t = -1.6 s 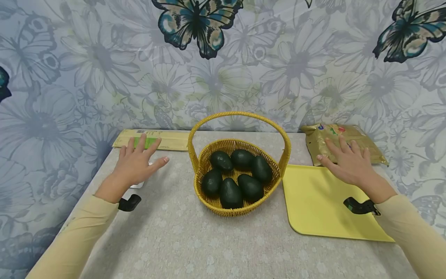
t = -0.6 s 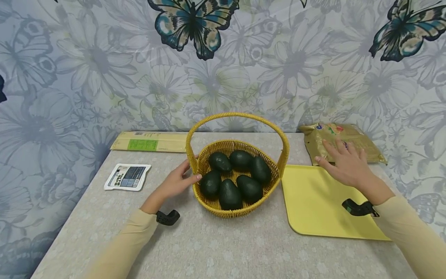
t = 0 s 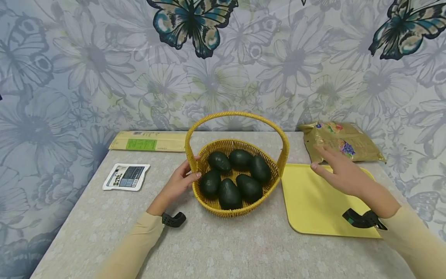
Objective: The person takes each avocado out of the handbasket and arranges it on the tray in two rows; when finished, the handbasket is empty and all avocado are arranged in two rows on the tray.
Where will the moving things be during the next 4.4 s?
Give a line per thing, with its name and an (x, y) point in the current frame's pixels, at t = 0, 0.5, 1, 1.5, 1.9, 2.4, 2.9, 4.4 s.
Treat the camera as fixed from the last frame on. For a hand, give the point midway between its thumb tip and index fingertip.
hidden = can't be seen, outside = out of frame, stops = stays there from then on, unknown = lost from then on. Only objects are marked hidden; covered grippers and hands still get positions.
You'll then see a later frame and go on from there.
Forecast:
dark green avocado: (249, 188) (249, 188) (249, 188) (249, 188) (248, 189) (249, 190) (249, 186) (314, 187)
right hand: (307, 156) (282, 176) (249, 178) (234, 184) (235, 190) (236, 192) (238, 189) (304, 184)

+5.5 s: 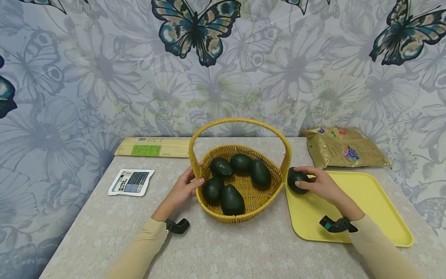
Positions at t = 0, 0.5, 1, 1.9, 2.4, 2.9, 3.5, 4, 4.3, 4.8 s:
right hand: (289, 175) (287, 171) (290, 171) (293, 169) (296, 169) (307, 165) (299, 173) (271, 184) (251, 185) (231, 197)

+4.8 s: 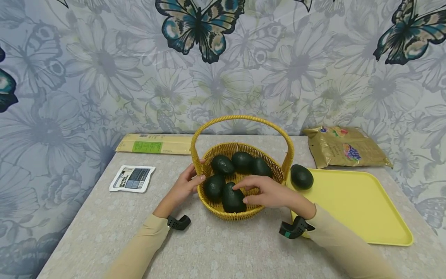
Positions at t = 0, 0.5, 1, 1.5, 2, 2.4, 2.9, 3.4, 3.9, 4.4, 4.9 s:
dark green avocado: (233, 198) (235, 198) (236, 199) (236, 198) (238, 195) (241, 188) (261, 187) (283, 191) (307, 194) (322, 181) (333, 174)
right hand: (233, 195) (226, 198) (224, 200) (224, 199) (225, 190) (231, 184) (251, 182) (274, 190) (300, 191) (316, 176) (327, 170)

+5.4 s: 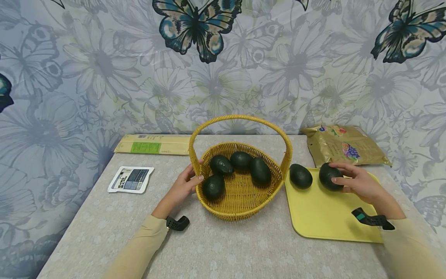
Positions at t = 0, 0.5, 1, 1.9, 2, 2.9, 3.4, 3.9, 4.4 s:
right hand: (323, 172) (319, 172) (321, 171) (327, 167) (330, 165) (315, 167) (287, 182) (251, 182) (227, 178)

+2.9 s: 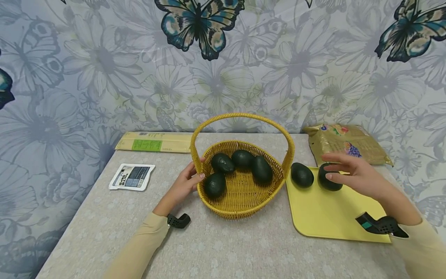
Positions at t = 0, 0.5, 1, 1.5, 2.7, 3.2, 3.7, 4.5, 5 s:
dark green avocado: (215, 185) (215, 185) (215, 185) (215, 185) (216, 191) (220, 196) (222, 197) (225, 194) (243, 186)
right hand: (317, 166) (289, 181) (252, 181) (229, 177) (208, 186) (210, 193) (210, 196) (215, 193) (234, 183)

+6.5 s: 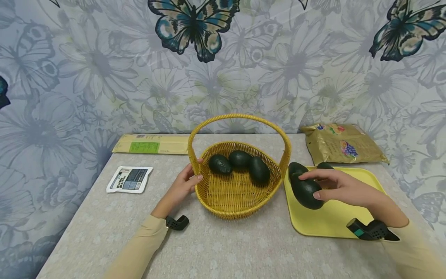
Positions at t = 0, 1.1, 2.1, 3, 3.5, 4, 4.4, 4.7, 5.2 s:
dark green avocado: (307, 191) (364, 174) (368, 178) stops
right hand: (302, 187) (355, 166) (356, 170) unknown

